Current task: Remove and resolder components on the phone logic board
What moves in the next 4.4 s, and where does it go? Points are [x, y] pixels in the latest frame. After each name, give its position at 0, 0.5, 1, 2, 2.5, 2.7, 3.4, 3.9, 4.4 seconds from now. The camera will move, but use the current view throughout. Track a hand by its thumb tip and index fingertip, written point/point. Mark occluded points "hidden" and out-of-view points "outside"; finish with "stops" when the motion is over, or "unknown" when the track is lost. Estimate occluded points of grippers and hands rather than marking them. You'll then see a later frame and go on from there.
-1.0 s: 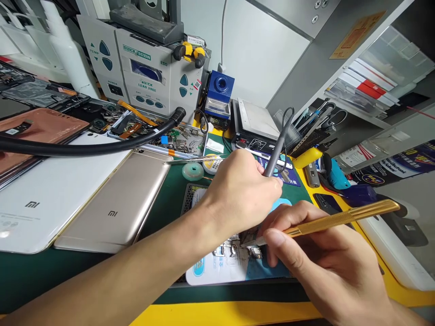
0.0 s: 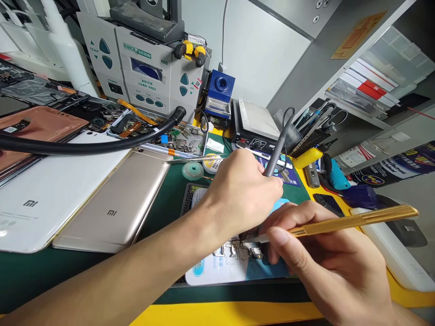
gold-handled precision knife: [332, 225] [332, 225] [330, 223] [326, 220] stops
right hand: [271, 235]/[275, 241] [271, 237]/[276, 243] [273, 233]/[278, 244] [270, 230]/[275, 243] [271, 230]/[278, 250] stops

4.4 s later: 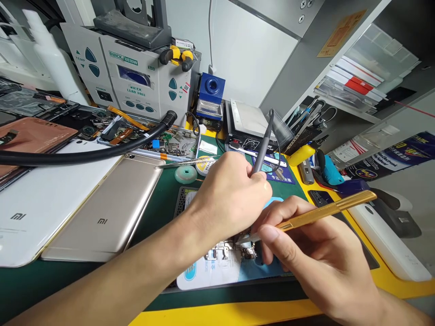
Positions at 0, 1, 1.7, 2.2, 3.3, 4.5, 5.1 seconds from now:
gray soldering iron: [257, 168] [256, 167] [254, 157] [256, 164] [253, 168] [251, 169] [250, 169]
gold-handled precision knife: [311, 216] [312, 217] [310, 204] [312, 205] [314, 216] [313, 219] [307, 212]
left hand: [264, 181]/[259, 182] [261, 178]/[258, 182] [266, 164]/[255, 177] [273, 168]/[265, 184] [269, 174]/[259, 185] [265, 178]/[259, 182] [258, 177]/[255, 183]
right hand: [263, 229]/[270, 249] [263, 232]/[266, 243] [275, 206]/[279, 220] [278, 209]/[284, 229] [260, 234]/[264, 237] [260, 240]/[264, 239] [258, 235]/[262, 238]

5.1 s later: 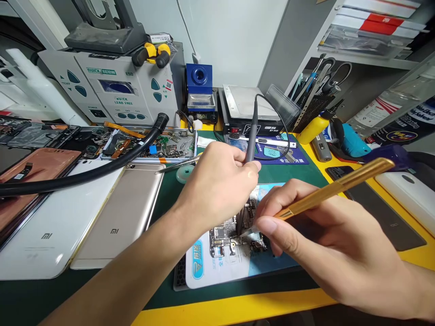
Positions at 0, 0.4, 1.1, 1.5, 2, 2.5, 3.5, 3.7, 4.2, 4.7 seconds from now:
gold-handled precision knife: [315, 198] [310, 167] [295, 180] [292, 184] [290, 186] [291, 183] [292, 184] [291, 183] [287, 183] [286, 184]
left hand: [259, 165]/[257, 173] [256, 169]/[246, 184] [261, 167]/[256, 175] [259, 167]/[253, 177] [261, 167]/[257, 176] [262, 169]/[256, 172] unknown
right hand: [261, 230]/[265, 232] [260, 203]/[267, 211] [264, 196]/[273, 213] [256, 208]/[260, 224] [254, 212]/[254, 223] [252, 215]/[256, 224] [252, 211]/[258, 225] [254, 206]/[261, 224] [251, 203]/[262, 224] [250, 203]/[263, 224]

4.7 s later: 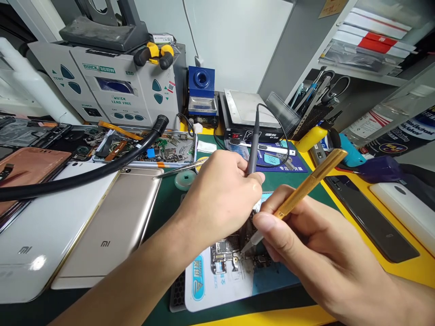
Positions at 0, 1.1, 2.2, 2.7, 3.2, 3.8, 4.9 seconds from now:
right hand: [257, 218]/[270, 240] [255, 221]/[269, 247] [272, 193]/[281, 220] [275, 194]/[283, 219] [267, 207]/[275, 229] [261, 210]/[273, 234] [261, 208]/[273, 231]

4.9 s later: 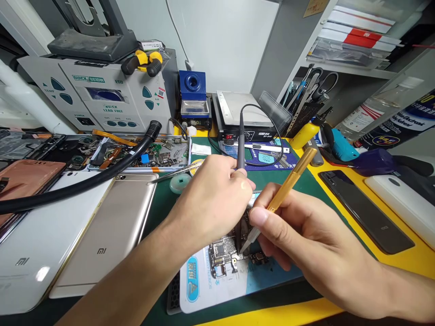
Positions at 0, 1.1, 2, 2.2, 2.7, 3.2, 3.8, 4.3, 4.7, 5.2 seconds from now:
gold-handled precision knife: [279, 197] [278, 198] [276, 197] [282, 198] [283, 204] [285, 204] [282, 191] [283, 193] stops
right hand: [250, 208]/[263, 230] [247, 211]/[263, 233] [248, 209]/[263, 228] [259, 209]/[259, 222] [256, 224]/[258, 233] [255, 224]/[256, 232] [258, 200]/[272, 223] [254, 209]/[269, 224] [251, 215]/[270, 225] [245, 226]/[266, 230]

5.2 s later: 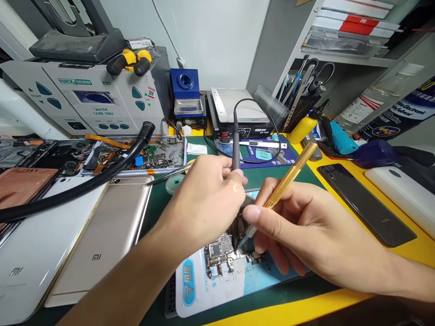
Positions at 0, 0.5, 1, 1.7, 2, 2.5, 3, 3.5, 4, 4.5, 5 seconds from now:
gold-handled precision knife: [277, 193] [277, 196] [277, 196] [273, 196] [273, 199] [275, 196] [275, 198] [274, 198] [269, 196] stops
left hand: [245, 176]/[245, 186] [240, 178]/[243, 190] [242, 176]/[243, 187] [235, 178]/[244, 189] [238, 177]/[245, 187] [241, 177]/[244, 188] [245, 177]/[238, 192] [243, 178]/[246, 194] stops
right hand: [240, 227]/[262, 230] [236, 231]/[259, 238] [235, 235]/[257, 240] [236, 234]/[258, 242] [233, 226]/[253, 238] [234, 229]/[254, 238] [236, 230]/[257, 242] [235, 231]/[257, 238] [232, 223]/[253, 228] stops

